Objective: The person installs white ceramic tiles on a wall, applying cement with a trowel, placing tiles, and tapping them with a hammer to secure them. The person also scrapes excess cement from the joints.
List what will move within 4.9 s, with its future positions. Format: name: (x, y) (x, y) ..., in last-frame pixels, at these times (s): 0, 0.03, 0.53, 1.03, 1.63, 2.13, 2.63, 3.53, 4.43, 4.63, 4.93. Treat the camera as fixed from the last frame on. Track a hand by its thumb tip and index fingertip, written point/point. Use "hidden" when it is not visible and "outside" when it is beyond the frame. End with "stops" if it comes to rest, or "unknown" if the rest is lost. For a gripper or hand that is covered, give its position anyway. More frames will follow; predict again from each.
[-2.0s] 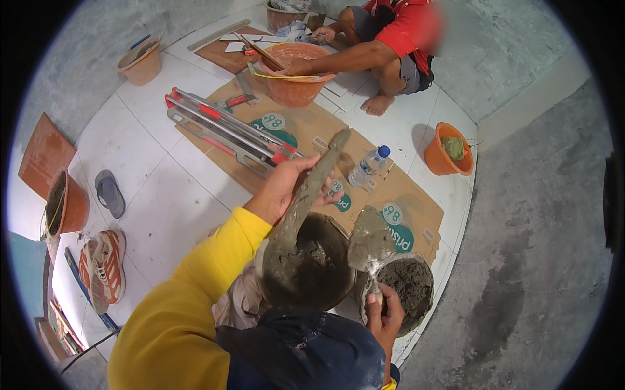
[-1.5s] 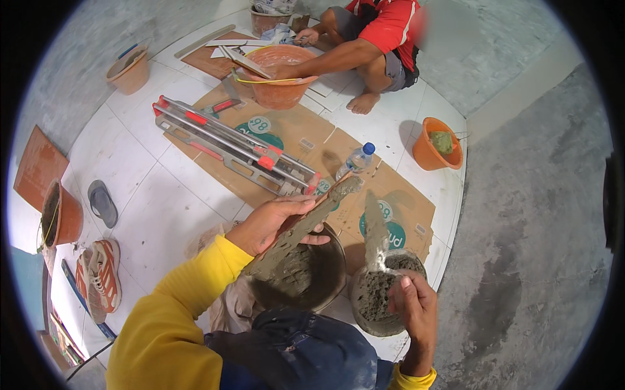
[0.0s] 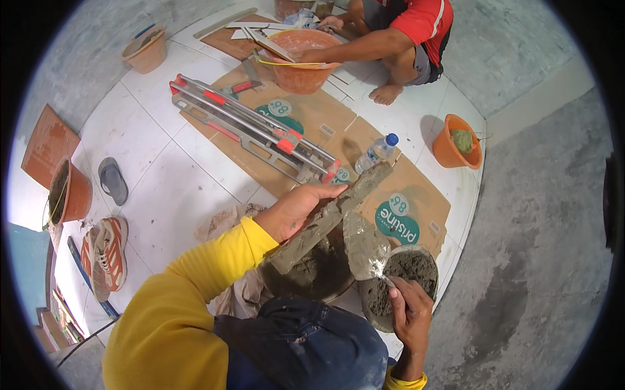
narrow white tile strip: (330, 216) (329, 216) (329, 210) (326, 227) (321, 222) (322, 229) (320, 222) (320, 227) (309, 176) (345, 183) (478, 230)
cement-covered trowel: (368, 253) (369, 254) (379, 250) (401, 237) (390, 238) (394, 233) (422, 236) (400, 245) (321, 250) (340, 256) (401, 293)
left hand: (342, 187)/(357, 193) (342, 185)/(357, 192) (340, 178)/(356, 186) (337, 200)/(357, 206) (330, 196)/(353, 204) (333, 202)/(354, 209) (330, 196)/(353, 202) (329, 199)/(354, 206) (313, 143)/(335, 148) (359, 145)/(376, 156) (490, 210)/(499, 227)
right hand: (392, 290)/(393, 280) (393, 290)/(393, 280) (398, 288)/(398, 280) (418, 279)/(408, 272) (404, 279)/(401, 274) (401, 275)/(402, 269) (397, 274)/(411, 268) (397, 263)/(405, 245) (335, 285)/(340, 274) (353, 283)/(359, 266) outside

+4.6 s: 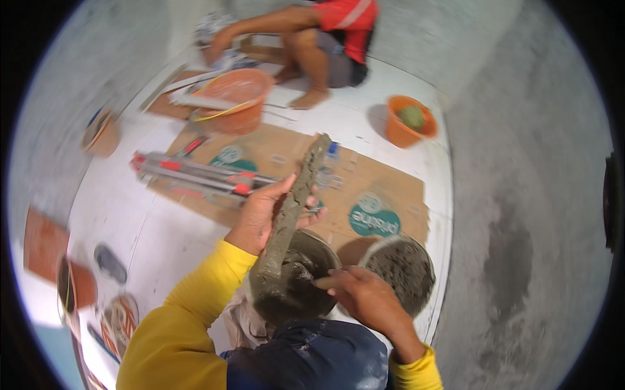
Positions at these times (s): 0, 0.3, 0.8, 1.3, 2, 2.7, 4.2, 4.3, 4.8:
narrow white tile strip: (292, 211) (451, 220) outside outside outside outside outside stops
cement-covered trowel: (309, 277) (378, 293) hidden hidden hidden hidden hidden hidden hidden
left hand: (290, 173)/(313, 175) (439, 181)/(458, 192) outside outside outside outside outside stops
right hand: (336, 296)/(337, 279) outside/(478, 389) outside outside outside unknown

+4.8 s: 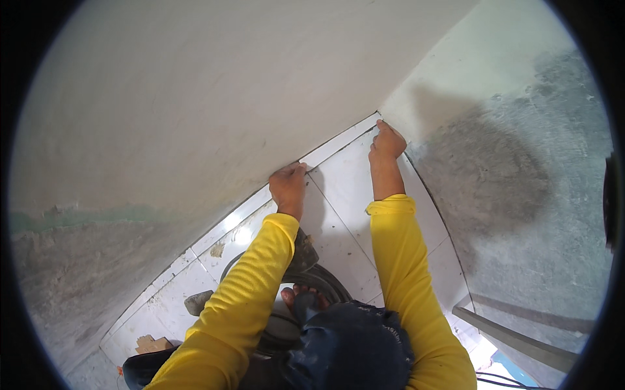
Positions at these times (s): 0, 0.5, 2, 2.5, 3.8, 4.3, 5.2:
narrow white tile strip: (340, 141) (340, 141) (328, 153) stops
black rubber mallet with wooden handle: (304, 253) (304, 253) (304, 253) (304, 253) (446, 152) (377, 134) (359, 139)
left hand: (301, 166)/(300, 167) (302, 167)/(297, 168) (321, 188)/(317, 159) (258, 203)/(258, 187) (353, 198)/(346, 172) (355, 180)/(336, 150) (324, 192)/(317, 165)
right hand: (377, 120)/(377, 121) (377, 122)/(378, 124) (407, 161)/(407, 153) (404, 300)/(414, 280) (436, 161)/(479, 108) (378, 142)/(406, 82) (358, 152)/(384, 88)

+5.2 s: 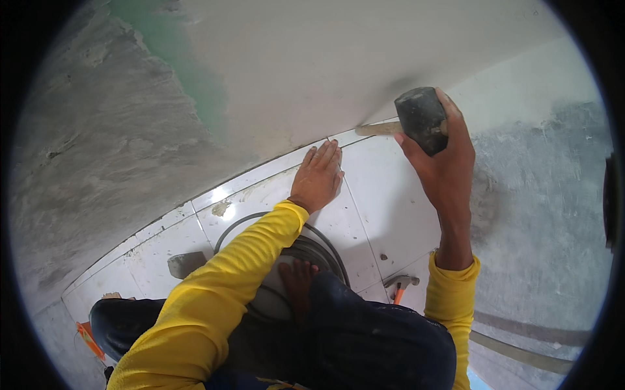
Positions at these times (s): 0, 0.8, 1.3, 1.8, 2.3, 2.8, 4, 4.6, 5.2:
black rubber mallet with wooden handle: (416, 122) (441, 112) (442, 112) (427, 117) (398, 124) (399, 118) (446, 113) (416, 120) (403, 124)
right hand: (399, 137)/(434, 92) (428, 120)/(459, 91) (428, 118)/(462, 90) (414, 127)/(448, 95) (385, 139)/(421, 94) (386, 136)/(421, 89) (429, 121)/(462, 96) (398, 133)/(437, 93) (382, 141)/(419, 95)

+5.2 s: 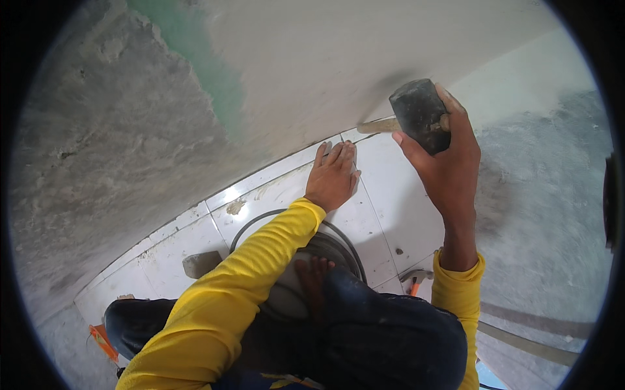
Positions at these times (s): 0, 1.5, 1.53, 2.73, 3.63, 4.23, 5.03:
black rubber mallet with wooden handle: (416, 117) (436, 111) (440, 110) (456, 100) (454, 102) (447, 106) (420, 124)
left hand: (357, 173)/(351, 146) (342, 169)/(346, 143) (342, 169)/(346, 143) (335, 166)/(345, 141) (337, 168)/(344, 143) (340, 169)/(344, 144) (345, 169)/(345, 143)
right hand: (396, 135)/(430, 88) (425, 122)/(458, 88) (428, 120)/(460, 87) (444, 106)/(474, 83) (439, 113)/(469, 85) (430, 118)/(462, 90) (403, 140)/(439, 98)

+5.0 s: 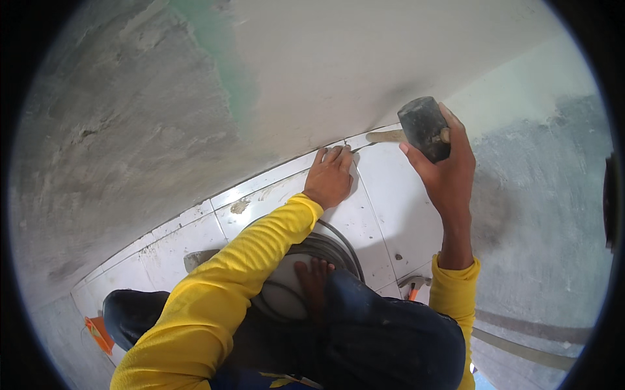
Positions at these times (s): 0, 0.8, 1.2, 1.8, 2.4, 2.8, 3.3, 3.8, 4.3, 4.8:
black rubber mallet with wooden handle: (420, 130) (410, 125) (435, 115) (450, 108) (450, 111) (448, 110) (446, 143) (428, 144) (410, 135) (404, 131)
left hand: (348, 175)/(349, 149) (346, 175)/(349, 148) (348, 171)/(355, 145) (346, 172)/(353, 145) (346, 170)/(353, 145) (346, 171)/(352, 146) (336, 182)/(339, 156) (355, 181)/(352, 157) (351, 174)/(350, 148) (349, 172)/(350, 147)
right hand: (404, 145)/(439, 105) (399, 143)/(429, 102) (424, 128)/(453, 96) (434, 119)/(462, 93) (438, 119)/(467, 93) (434, 122)/(461, 93) (432, 154)/(468, 124) (413, 160)/(452, 122) (397, 155)/(431, 109) (390, 153)/(420, 106)

